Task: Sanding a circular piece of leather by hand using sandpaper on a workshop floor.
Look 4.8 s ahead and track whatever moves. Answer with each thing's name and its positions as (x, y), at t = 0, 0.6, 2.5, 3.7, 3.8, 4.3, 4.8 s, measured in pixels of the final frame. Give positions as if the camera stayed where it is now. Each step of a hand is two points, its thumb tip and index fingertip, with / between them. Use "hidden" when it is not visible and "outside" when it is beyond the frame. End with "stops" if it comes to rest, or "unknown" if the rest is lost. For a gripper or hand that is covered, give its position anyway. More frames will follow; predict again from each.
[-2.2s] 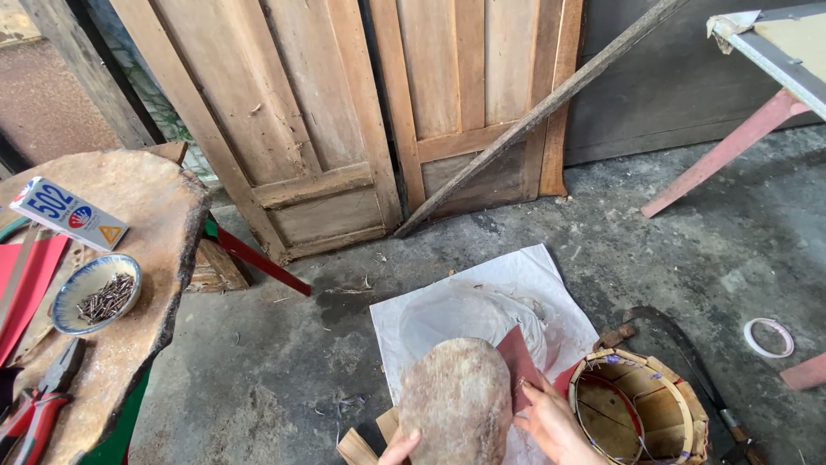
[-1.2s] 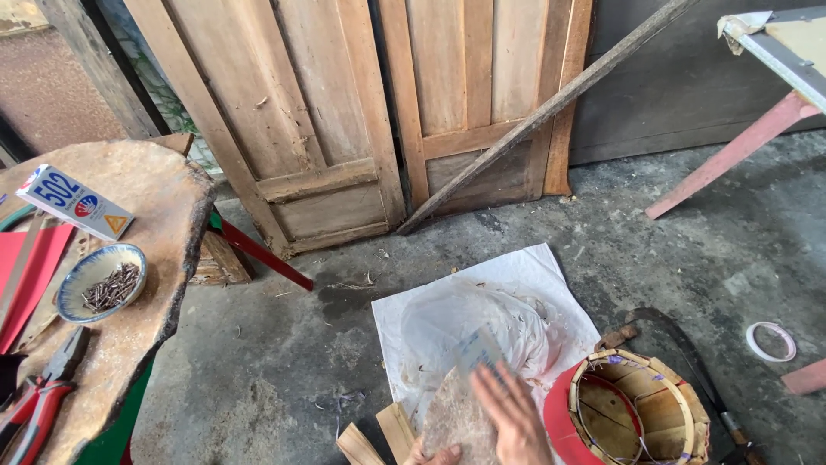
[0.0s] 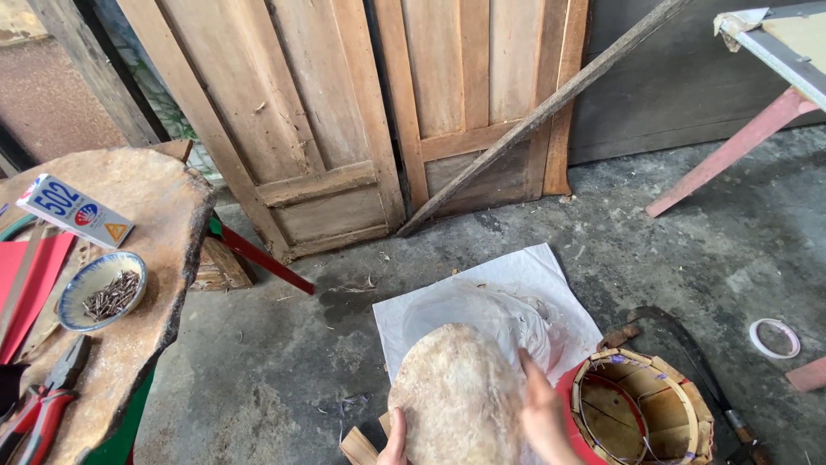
round leather piece: (456, 398) (473, 407) (451, 399) (477, 418) (488, 402) (452, 386) (485, 423)
sandpaper sheet: (519, 355) (522, 340) (492, 373) (489, 349) (450, 390) (560, 334) (526, 339)
left hand: (417, 401)/(430, 396) (438, 424)/(436, 410) (397, 403)/(428, 391) (452, 443)/(448, 399) (450, 444)/(447, 397) (419, 420)/(413, 395) (439, 443)/(432, 396)
right hand: (508, 392)/(513, 355) (530, 372)/(535, 347) (479, 457)/(464, 385) (502, 402)/(473, 367) (466, 431)/(440, 407) (564, 364)/(581, 339) (543, 361)/(549, 336)

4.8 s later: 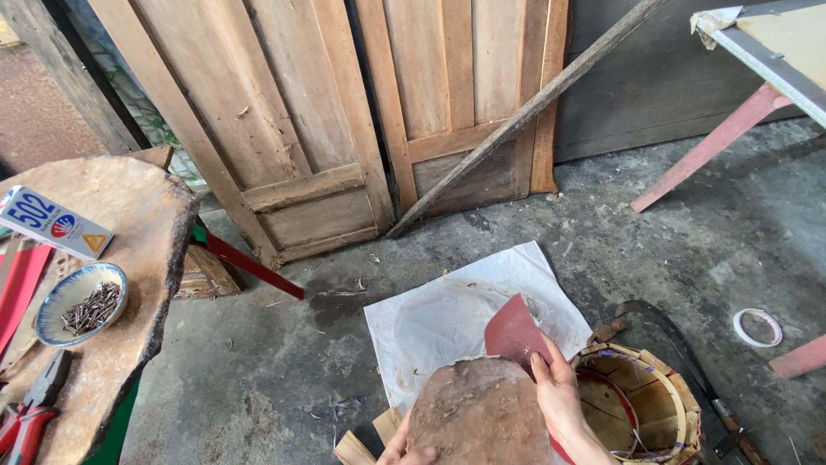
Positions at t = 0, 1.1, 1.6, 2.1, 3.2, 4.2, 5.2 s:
round leather piece: (478, 420) (484, 399) (468, 401) (459, 362) (481, 360) (468, 349) (484, 377)
sandpaper sheet: (516, 335) (441, 415) (481, 333) (465, 327) (444, 339) (534, 291) (519, 275)
left hand: (433, 442)/(425, 395) (441, 432)/(440, 402) (439, 418)/(433, 379) (433, 372)/(425, 342) (443, 384)/(433, 350) (430, 373)/(420, 344) (444, 375)/(446, 364)
right hand: (534, 357)/(539, 331) (451, 386)/(457, 351) (501, 370)/(469, 329) (505, 373)/(461, 319) (473, 366)/(436, 333) (531, 305)/(534, 281) (530, 316)/(518, 270)

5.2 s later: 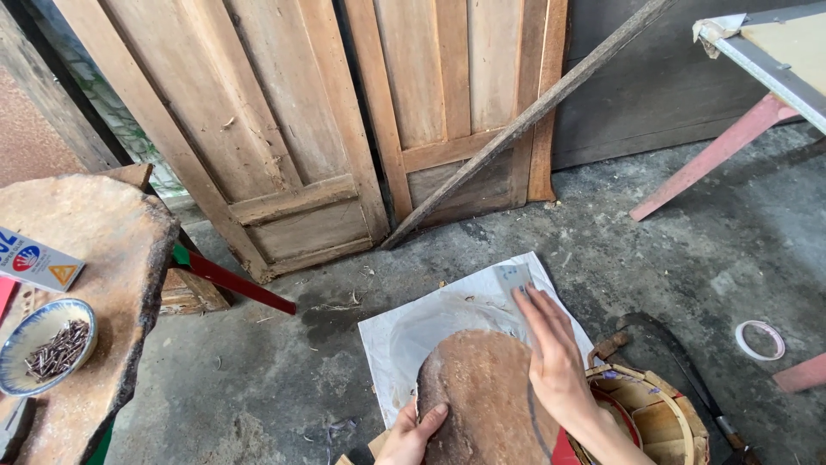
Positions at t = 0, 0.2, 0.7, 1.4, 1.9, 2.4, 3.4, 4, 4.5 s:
round leather piece: (485, 404) (477, 398) (493, 397) (475, 395) (473, 393) (476, 396) (466, 390) (468, 392) (475, 393)
sandpaper sheet: (521, 300) (476, 343) (458, 373) (470, 339) (448, 348) (459, 364) (484, 312) (506, 302) (466, 346)
left hand: (443, 403)/(445, 390) (445, 400)/(438, 370) (455, 412)/(439, 367) (449, 413)/(436, 366) (441, 400)/(428, 368) (444, 406)/(434, 372) (430, 385)/(424, 361) (430, 384)/(420, 385) (444, 409)/(439, 380)
right hand: (533, 343)/(520, 295) (514, 381)/(469, 342) (443, 458)/(440, 373) (503, 377)/(455, 342) (475, 384)/(431, 358) (484, 391)/(442, 361) (499, 351)/(465, 310) (512, 344)/(491, 296) (493, 381)/(444, 350)

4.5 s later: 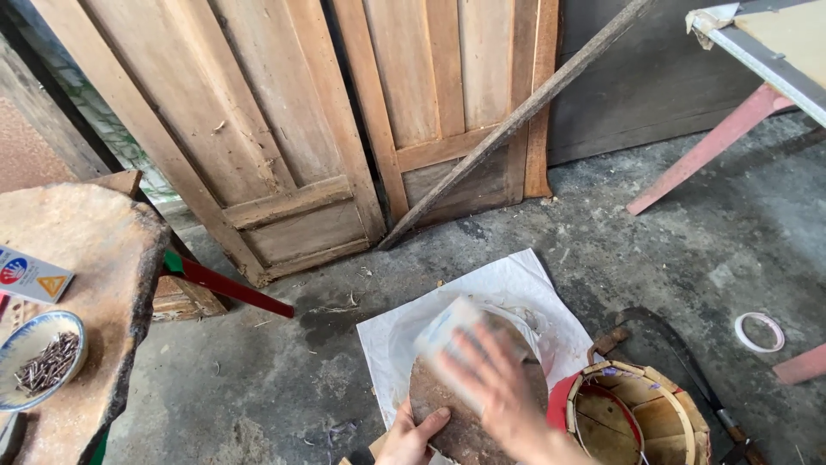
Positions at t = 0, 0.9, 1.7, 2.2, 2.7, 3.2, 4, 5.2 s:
round leather piece: (475, 391) (471, 385) (480, 405) (481, 394) (455, 390) (473, 382) stops
sandpaper sheet: (465, 345) (518, 306) (481, 331) (451, 372) (470, 328) (444, 380) (519, 301) (530, 294)
left hand: (444, 408)/(439, 379) (437, 395)/(412, 391) (443, 408)/(439, 383) (444, 410)/(439, 374) (425, 412)/(424, 385) (440, 414)/(428, 378) (438, 405)/(438, 399) (437, 408)/(425, 387)
right hand: (492, 379)/(442, 349) (524, 326)/(524, 304) (506, 378)/(454, 339) (467, 399)/(432, 376) (481, 376)/(447, 341) (439, 452)/(425, 382) (526, 317)/(532, 296) (526, 330)/(520, 287)

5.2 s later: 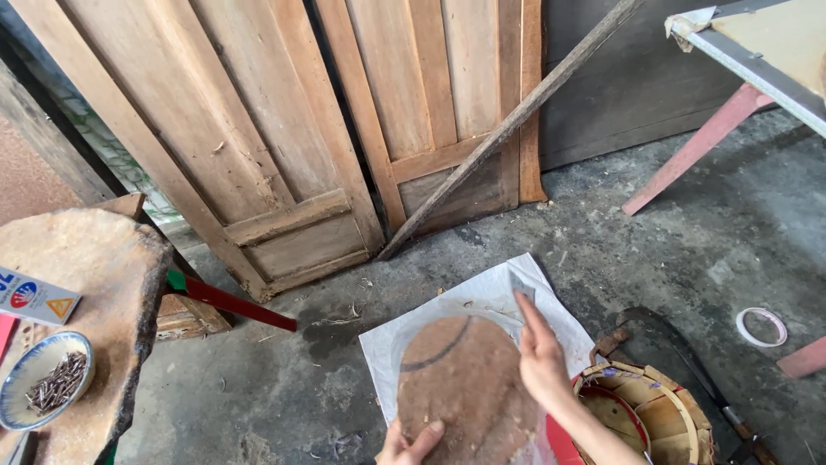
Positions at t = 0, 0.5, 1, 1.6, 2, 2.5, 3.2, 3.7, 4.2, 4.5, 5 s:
round leather piece: (467, 393) (465, 402) (473, 396) (457, 381) (445, 369) (446, 374) (475, 402) (477, 414) (483, 402) (478, 400) (472, 411)
sandpaper sheet: (523, 300) (470, 336) (461, 349) (464, 348) (452, 382) (512, 337) (443, 386) (468, 348) (438, 385) (436, 390) (471, 342)
left hand: (435, 418)/(423, 396) (435, 409)/(434, 393) (441, 418)/(442, 390) (427, 408)/(424, 382) (404, 397)/(423, 382) (407, 403)/(412, 384) (442, 442)/(427, 386) (448, 444)/(434, 384) (445, 444)/(434, 388) (441, 448)/(436, 394) (442, 442)/(430, 385)
right hand: (520, 336)/(513, 294) (480, 379)/(449, 348) (482, 406)/(443, 363) (471, 439)/(451, 363) (459, 452)/(435, 396) (519, 337)/(515, 322) outside/(424, 404) (484, 401)/(441, 374) (459, 421)/(423, 405) (454, 435)/(420, 407) (490, 394)/(447, 370)

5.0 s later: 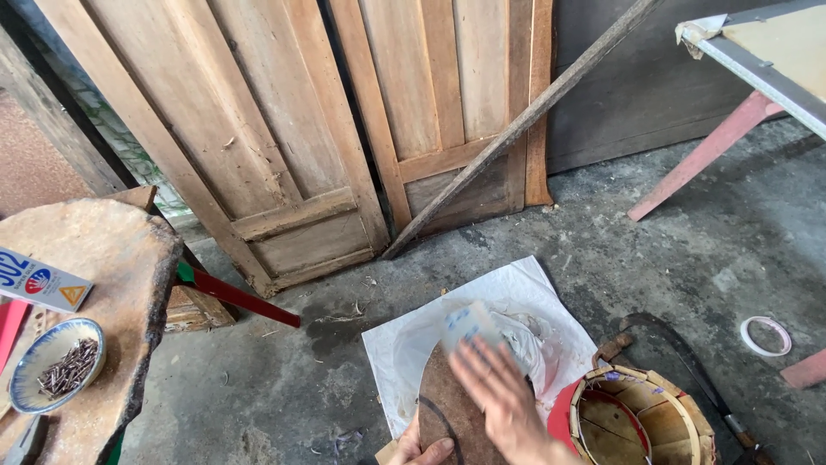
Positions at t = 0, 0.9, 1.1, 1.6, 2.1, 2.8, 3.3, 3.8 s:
round leather piece: (475, 408) (465, 397) (474, 403) (476, 395) (481, 416) (479, 404) (472, 392) (471, 387)
sandpaper sheet: (475, 338) (511, 327) (499, 314) (454, 370) (468, 337) (469, 354) (457, 360) (465, 364)
left hand: (445, 438)/(434, 381) (429, 410)/(426, 392) (443, 420)/(438, 401) (451, 432)/(451, 399) (458, 441)/(463, 400) (454, 436)/(455, 393) (449, 430)/(447, 391) (444, 428)/(443, 395)
right hand: (494, 391)/(451, 366) (519, 337)/(514, 309) (510, 357)/(489, 319) (455, 423)/(431, 394) (486, 385)/(445, 369) (460, 442)/(444, 384) (474, 409)/(446, 376) (470, 427)/(447, 391)

